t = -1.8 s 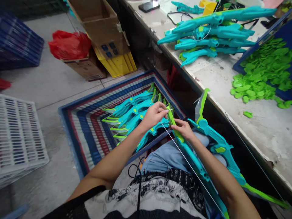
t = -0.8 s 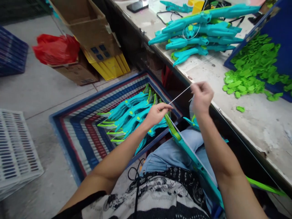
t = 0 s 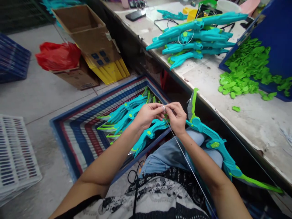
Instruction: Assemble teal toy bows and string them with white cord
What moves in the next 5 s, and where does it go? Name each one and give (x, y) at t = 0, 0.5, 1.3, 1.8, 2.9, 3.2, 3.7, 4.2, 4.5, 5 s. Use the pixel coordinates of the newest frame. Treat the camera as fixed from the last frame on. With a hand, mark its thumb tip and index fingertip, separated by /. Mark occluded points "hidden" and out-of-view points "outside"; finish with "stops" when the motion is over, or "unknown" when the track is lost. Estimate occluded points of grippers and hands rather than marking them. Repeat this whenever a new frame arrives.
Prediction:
teal toy bow with green tips: (193, 165) (196, 164) (198, 165) (201, 170) (193, 151) (199, 156) (139, 141) (134, 129) stops
teal toy bow with green tips: (215, 145) (215, 145) (215, 145) (215, 146) (205, 147) (208, 151) (135, 132) (132, 126) stops
white cord: (188, 163) (192, 164) (187, 164) (191, 170) (212, 139) (223, 143) (141, 125) (117, 132) (122, 130) (118, 129)
left hand: (168, 108)/(165, 110) (165, 106)/(165, 106) (161, 111)/(163, 109) (188, 155)/(200, 157) (191, 144)/(210, 145) (194, 145)/(211, 143) (137, 139)/(143, 128) (136, 130)/(133, 124) (137, 130)/(135, 124) (134, 127)/(133, 121)
right hand: (167, 107)/(164, 108) (167, 105)/(163, 106) (186, 114)/(184, 114) (210, 145)/(215, 134) (234, 154)/(231, 148) (245, 166)/(241, 160) unknown

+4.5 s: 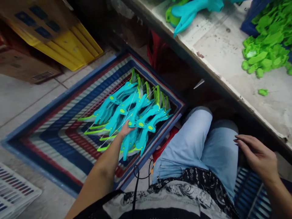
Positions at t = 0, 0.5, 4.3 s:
right hand: (237, 142)/(235, 139) (229, 143)/(226, 140) unknown

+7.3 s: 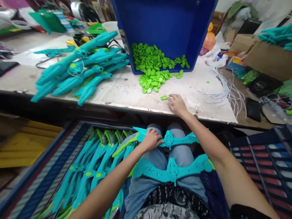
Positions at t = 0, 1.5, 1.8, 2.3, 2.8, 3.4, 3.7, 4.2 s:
teal toy bow with green tips: (169, 139) (168, 136) (169, 135) (167, 134) (170, 136) stops
small green plastic cap: (164, 97) (169, 134) (169, 135) (167, 133) (170, 136) (170, 133) (169, 133) hidden
small green plastic cap: hidden hidden hidden hidden hidden (161, 105) (163, 107) (175, 141)
bunch of green plastic caps: (155, 80) (155, 80) (155, 80) (155, 80) (154, 81) (165, 93) stops
left hand: (164, 141)/(162, 140) (171, 129)/(170, 130) (170, 132)/(170, 129) (170, 133)/(169, 131) (172, 131)/(170, 129) (169, 129)/(169, 125) (166, 144)/(168, 136) (170, 137)/(167, 134)
right hand: (170, 104)/(167, 101) (169, 137)/(168, 135) (168, 136)/(168, 127) (167, 138)/(167, 128) (151, 77)/(154, 74) (159, 105)/(163, 104) (162, 108)/(163, 106) (176, 145)/(173, 142)

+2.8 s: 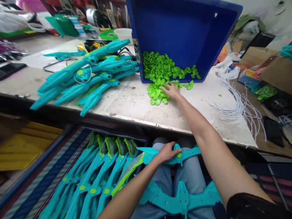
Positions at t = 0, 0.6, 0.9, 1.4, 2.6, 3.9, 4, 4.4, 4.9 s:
teal toy bow with green tips: (182, 198) (182, 198) (182, 198) (182, 198) (182, 198) (184, 180) (183, 180) (182, 180) (182, 176)
small green plastic cap: (179, 155) (180, 153) (179, 153) hidden hidden (175, 148) stops
small green plastic cap: hidden (172, 120) (174, 122) (185, 163) hidden hidden hidden hidden hidden
small green plastic cap: hidden hidden hidden hidden hidden (192, 128) (190, 145) (183, 183) (184, 186)
bunch of green plastic caps: (163, 91) (176, 107) stops
left hand: (181, 150)/(178, 145) (179, 148)/(179, 143) (174, 166)/(177, 156) (180, 158)/(177, 154) (179, 155)/(179, 148) (187, 186)/(179, 182) (186, 184)/(179, 180) (187, 183)/(181, 178) (188, 187)/(178, 179)
right hand: (161, 88)/(164, 84) (170, 121)/(173, 118) (172, 123)/(173, 121) (187, 169)/(183, 164) (183, 156)/(178, 146) (192, 131)/(187, 127) (190, 152)/(187, 146) (184, 192)/(180, 186) (181, 188)/(182, 167)

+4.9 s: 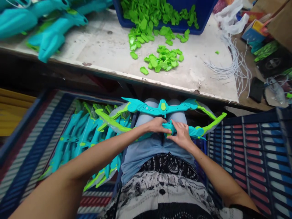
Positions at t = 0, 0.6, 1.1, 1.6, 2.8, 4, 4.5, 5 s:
teal toy bow with green tips: (168, 128) (167, 134) (166, 137) (168, 136) (164, 134) (165, 133) (155, 132) (156, 133)
small green plastic cap: (144, 71) (144, 71) (147, 64) (180, 81) (182, 79) (164, 134) (155, 132) (156, 132)
left hand: (172, 132)/(164, 129) (164, 142)/(172, 135) (163, 148)/(171, 135) (168, 139)/(167, 124) (167, 131)/(166, 124) (167, 132)/(166, 127) (160, 120)/(158, 114) (162, 116)/(160, 103)
right hand: (166, 135)/(169, 120) (163, 87)/(158, 85) (148, 70)/(145, 72) (183, 82)/(182, 84) (183, 83)/(181, 81) (163, 136)/(164, 124) (230, 102)/(230, 101) unknown

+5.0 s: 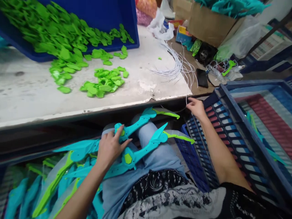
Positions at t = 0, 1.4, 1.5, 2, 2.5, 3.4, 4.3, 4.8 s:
teal toy bow with green tips: (129, 159) (133, 159) (133, 159) (136, 159) (134, 163) stops
white cord: hidden (187, 116) (187, 116) (181, 133) (172, 163) stops
white cord: hidden hidden hidden hidden hidden (189, 101) (179, 104) (174, 119)
small green plastic cap: (122, 131) (117, 134) stops
small green plastic cap: (128, 159) (134, 158) (134, 158) (137, 158) (135, 162) (135, 162) hidden hidden
left hand: (129, 138)/(122, 126) (191, 145)/(192, 147) (190, 145)/(191, 147) unknown

